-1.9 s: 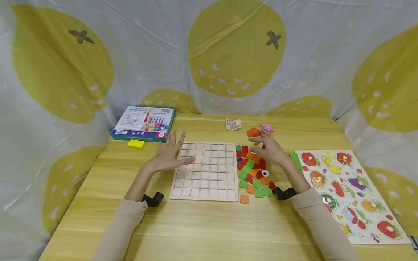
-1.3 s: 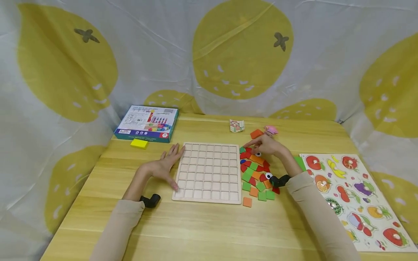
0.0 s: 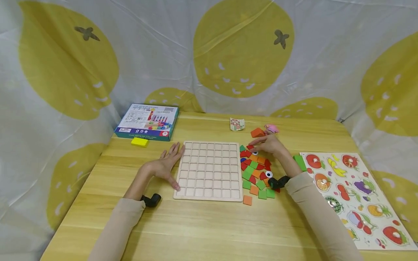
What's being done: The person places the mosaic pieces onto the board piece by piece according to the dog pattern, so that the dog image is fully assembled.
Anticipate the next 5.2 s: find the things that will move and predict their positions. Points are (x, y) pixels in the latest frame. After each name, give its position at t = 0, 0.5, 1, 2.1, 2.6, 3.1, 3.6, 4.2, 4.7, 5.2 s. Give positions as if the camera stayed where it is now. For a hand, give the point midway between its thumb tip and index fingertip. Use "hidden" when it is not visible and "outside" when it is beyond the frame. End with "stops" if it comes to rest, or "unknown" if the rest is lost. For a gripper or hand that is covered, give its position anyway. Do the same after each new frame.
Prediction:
red quarter-circle tile: (250, 147) (253, 148) (255, 148) (211, 145) stops
orange square tile: (254, 157) (254, 157) (254, 157) (254, 157) (254, 157) (254, 157) (254, 157) (253, 153) (255, 150) (209, 146)
right hand: (247, 147) (250, 149) (251, 149) (206, 146) (206, 147) (217, 140) (251, 155) (250, 153) (250, 151) (207, 147)

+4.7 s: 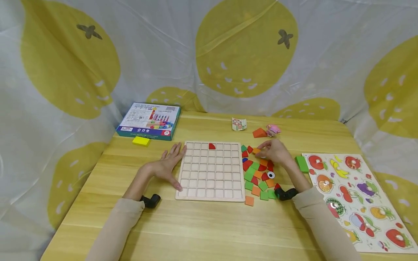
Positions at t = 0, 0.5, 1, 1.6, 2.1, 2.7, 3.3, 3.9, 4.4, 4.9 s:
orange square tile: (257, 151) (211, 146) (205, 146) stops
red quarter-circle tile: (250, 149) (250, 149) (250, 149) (250, 149) (251, 150) (238, 144) (199, 146) stops
right hand: (252, 152) (208, 147) (201, 147) (238, 143) (246, 149) (235, 146) (194, 147) (194, 147) (245, 148) (259, 154)

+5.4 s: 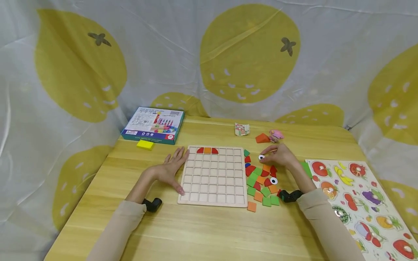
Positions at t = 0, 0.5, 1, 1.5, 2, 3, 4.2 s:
round white eye tile: (262, 157) (246, 152) (201, 157) stops
right hand: (258, 158) (242, 153) (197, 158) (194, 157) (199, 154) (244, 158) (249, 159)

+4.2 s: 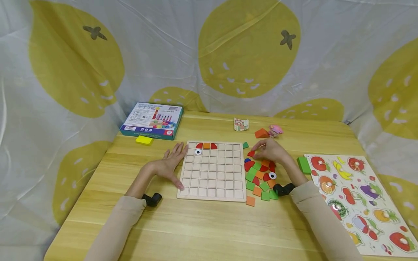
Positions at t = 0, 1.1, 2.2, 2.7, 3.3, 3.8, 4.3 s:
red quarter-circle tile: (251, 154) (191, 151) stops
green square tile: (257, 166) (257, 166) (257, 166) (255, 166) (256, 157) (226, 154) (190, 159)
right hand: (248, 155) (188, 152) (229, 153) (253, 164) (254, 159) (223, 156) (187, 160)

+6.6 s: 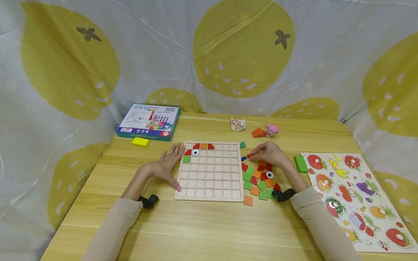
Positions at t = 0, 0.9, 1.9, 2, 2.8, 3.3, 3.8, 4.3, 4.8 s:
red quarter-circle tile: (250, 156) (251, 154) (245, 151) (235, 153) (185, 166) stops
right hand: (247, 157) (247, 154) (239, 153) (229, 154) (180, 167) (188, 159) (249, 153) (252, 164) (268, 165)

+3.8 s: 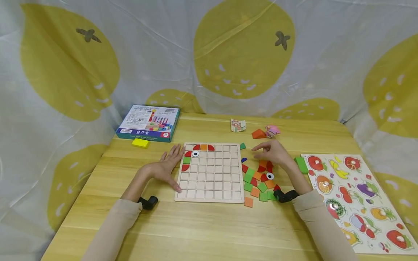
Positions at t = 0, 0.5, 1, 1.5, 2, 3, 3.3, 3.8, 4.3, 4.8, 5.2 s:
red quarter-circle tile: (270, 165) (270, 165) (270, 165) (270, 165) (269, 159) stops
small red triangle tile: (270, 170) (270, 170) (270, 170) (270, 170) (265, 165) (255, 157) (213, 157) (203, 155) stops
right hand: (249, 154) (252, 165) (268, 166) (269, 169) (263, 163) (251, 159) (210, 158) (199, 155) (202, 152) (258, 161) (264, 176)

